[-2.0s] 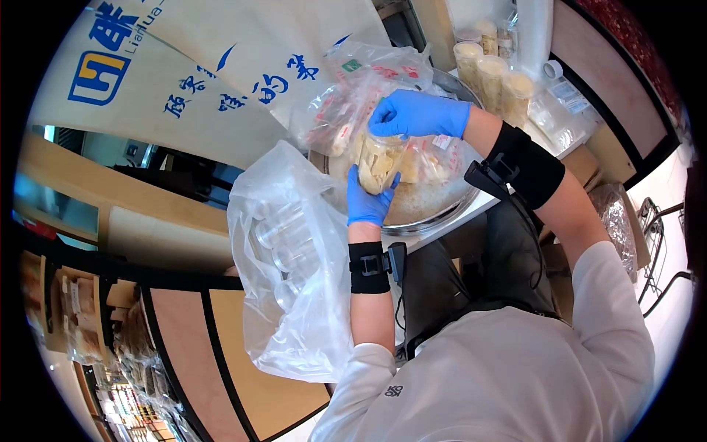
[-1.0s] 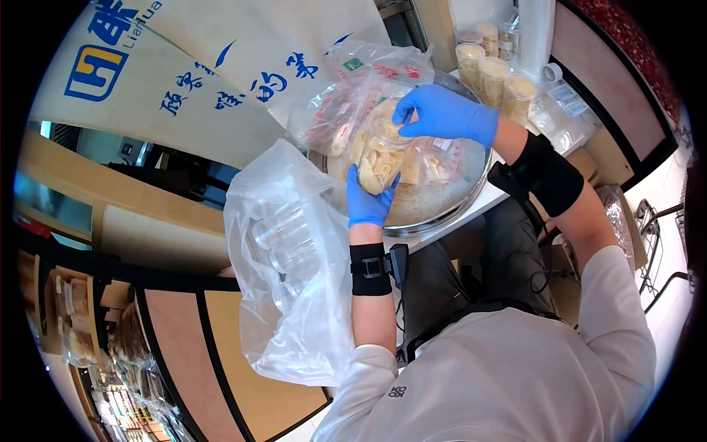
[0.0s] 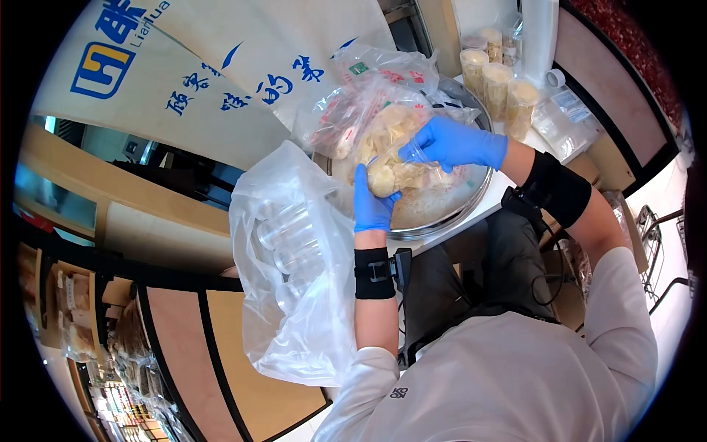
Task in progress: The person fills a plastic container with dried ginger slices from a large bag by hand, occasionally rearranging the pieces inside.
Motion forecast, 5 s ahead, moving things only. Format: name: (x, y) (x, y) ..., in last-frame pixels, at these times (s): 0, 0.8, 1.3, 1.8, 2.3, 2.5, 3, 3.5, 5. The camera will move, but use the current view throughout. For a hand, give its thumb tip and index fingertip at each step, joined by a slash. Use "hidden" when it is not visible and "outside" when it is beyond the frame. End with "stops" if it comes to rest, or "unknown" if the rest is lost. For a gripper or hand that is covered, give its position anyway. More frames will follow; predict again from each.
clear plastic jar of ginger slices: (398, 173) (398, 171) (353, 162) (354, 164) (353, 165) (354, 164) (370, 158) (387, 157) (394, 164)
left hand: (361, 163)/(379, 155) (361, 165)/(378, 154) (353, 172)/(361, 156) (349, 173)/(362, 157) (348, 173)/(364, 159) (349, 173)/(365, 158) (355, 170)/(368, 156) (377, 167)/(381, 153) (361, 165)/(379, 154)
right hand: (412, 157)/(404, 153) (435, 165)/(409, 165) (434, 165)/(428, 157) (422, 186)/(406, 172) (417, 180)/(411, 178) (419, 165)/(417, 164) (439, 141)/(437, 135) (395, 120)/(388, 112) (409, 149)/(399, 139)

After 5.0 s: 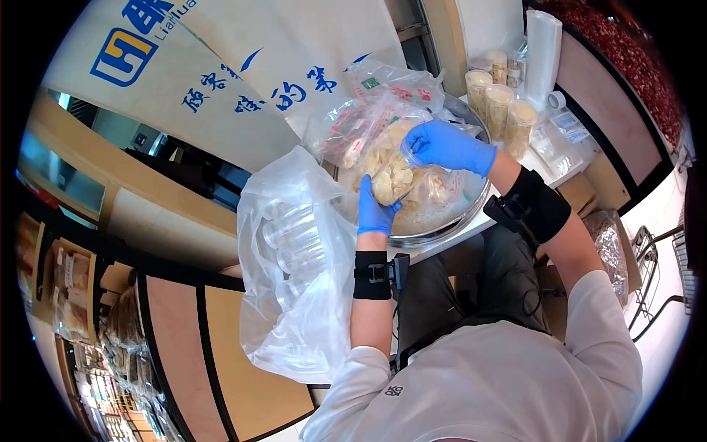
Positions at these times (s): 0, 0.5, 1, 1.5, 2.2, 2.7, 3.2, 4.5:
clear plastic jar of ginger slices: (398, 175) (397, 179) (394, 179) (393, 179) (392, 180) (390, 179) (391, 179) (358, 171)
left hand: (366, 174)/(384, 164) (367, 173)/(384, 167) (363, 172)/(381, 166) (363, 173)/(380, 166) (361, 174)/(379, 167) (360, 175)/(377, 167) (358, 177)/(375, 168) (349, 181)/(362, 166)
right hand: (412, 160)/(404, 151) (417, 165)/(402, 163) (417, 169)/(403, 167) (420, 172)/(401, 168) (412, 168)/(406, 171) (412, 157)/(402, 164) (417, 155)/(406, 155) (422, 170)/(417, 164)

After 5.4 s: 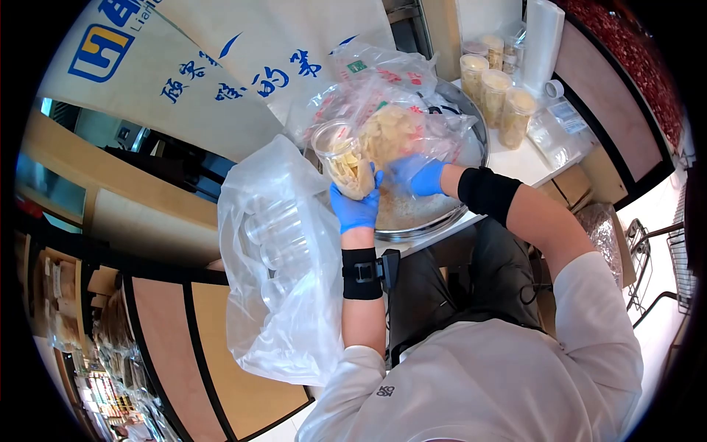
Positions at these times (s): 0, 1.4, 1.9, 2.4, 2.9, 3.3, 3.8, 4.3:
clear plastic jar of ginger slices: (345, 161) (344, 161) (348, 160) (348, 159) (354, 159) (354, 157) (357, 158) (380, 164)
dried ginger slice: hidden hidden hidden hidden hidden hidden (425, 143) (398, 132)
left hand: (335, 173)/(347, 155) (333, 173)/(342, 154) (333, 175)/(343, 156) (330, 176)/(341, 155) (334, 176)/(344, 156) (331, 174)/(343, 154) (322, 171)/(348, 152) (345, 165)/(366, 153)
right hand: (398, 183)/(395, 177) (392, 150)/(372, 115) (381, 154)/(378, 127) (392, 148)/(381, 126) (399, 155)/(394, 137) (392, 151)/(387, 143) (417, 127)/(413, 122) (401, 117)/(388, 112)

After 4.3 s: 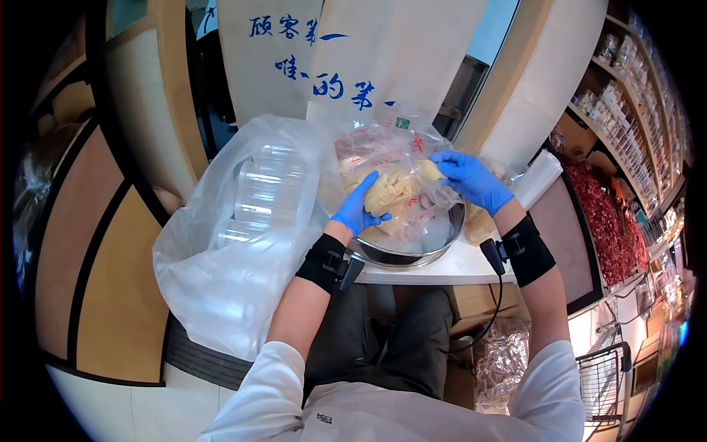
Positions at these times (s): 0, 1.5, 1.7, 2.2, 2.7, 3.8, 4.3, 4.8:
clear plastic jar of ginger slices: (395, 188) (406, 197) (403, 200) (398, 204) (395, 202) (385, 186) (377, 182) (361, 174)
dried ginger slice: (431, 170) (425, 191) (413, 197) hidden hidden hidden hidden hidden
left hand: (374, 171)/(388, 176) (383, 178)/(388, 180) (386, 181)/(391, 183) (383, 179)/(386, 184) (375, 177)/(381, 183) (357, 173)/(371, 177) (351, 173)/(367, 176) (336, 177)/(357, 174)
right hand: (442, 161)/(432, 155) (432, 184)/(426, 176) (426, 195)/(418, 186) (419, 202)/(404, 198) (429, 201)/(407, 192) (424, 164)/(411, 168) (410, 207)/(408, 206) (394, 192)/(398, 180)

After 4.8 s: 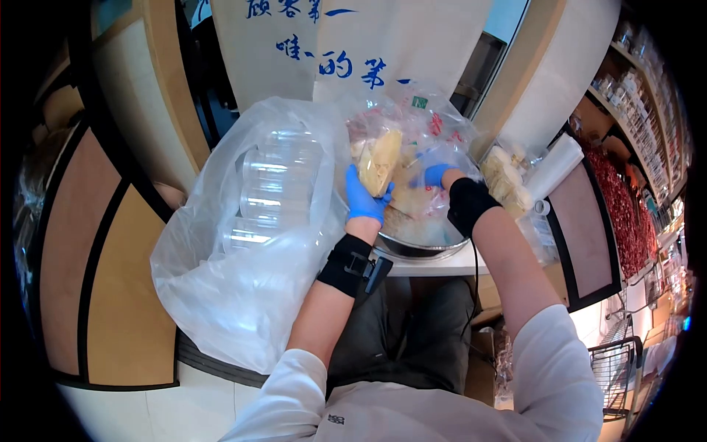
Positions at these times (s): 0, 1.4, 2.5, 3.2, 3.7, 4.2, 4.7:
clear plastic jar of ginger slices: (380, 159) (416, 179) (426, 187) (421, 180) (379, 162) stops
left hand: (353, 163)/(376, 159) (388, 166)/(398, 160) (395, 172)/(398, 163) (389, 167)/(393, 161) (349, 164)/(364, 158) (355, 162)/(364, 156) (359, 164)/(368, 156)
right hand: (415, 177)/(418, 164) (457, 167)/(456, 172) (451, 185)/(439, 184) (484, 174)/(447, 170) (452, 182)/(445, 185) (392, 198)/(396, 187) (421, 190)/(421, 189)

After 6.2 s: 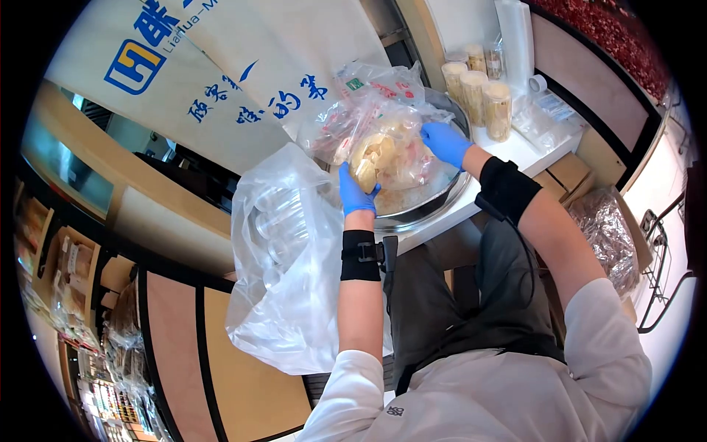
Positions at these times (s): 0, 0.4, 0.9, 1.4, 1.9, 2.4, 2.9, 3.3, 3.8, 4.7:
clear plastic jar of ginger slices: (372, 158) (379, 160) (363, 158) (373, 161) (373, 159) (375, 161) (379, 163) (375, 160) (373, 167) (351, 176)
left hand: (345, 160)/(355, 156) (347, 158)/(358, 155) (336, 160)/(348, 154) (346, 159)/(359, 155) (346, 159)/(359, 155) (345, 159)/(356, 157) (351, 158)/(370, 152) (348, 155)/(360, 149) (395, 179)/(365, 149) (372, 175)/(346, 171)
right hand: (426, 134)/(427, 132) (415, 112)/(414, 109) (379, 132)/(370, 124) (386, 130)/(382, 126) (400, 129)/(382, 122) (410, 151)/(385, 138) (399, 157)/(371, 134) (382, 167)/(368, 142) (382, 181)/(362, 168) (406, 174)/(395, 159)

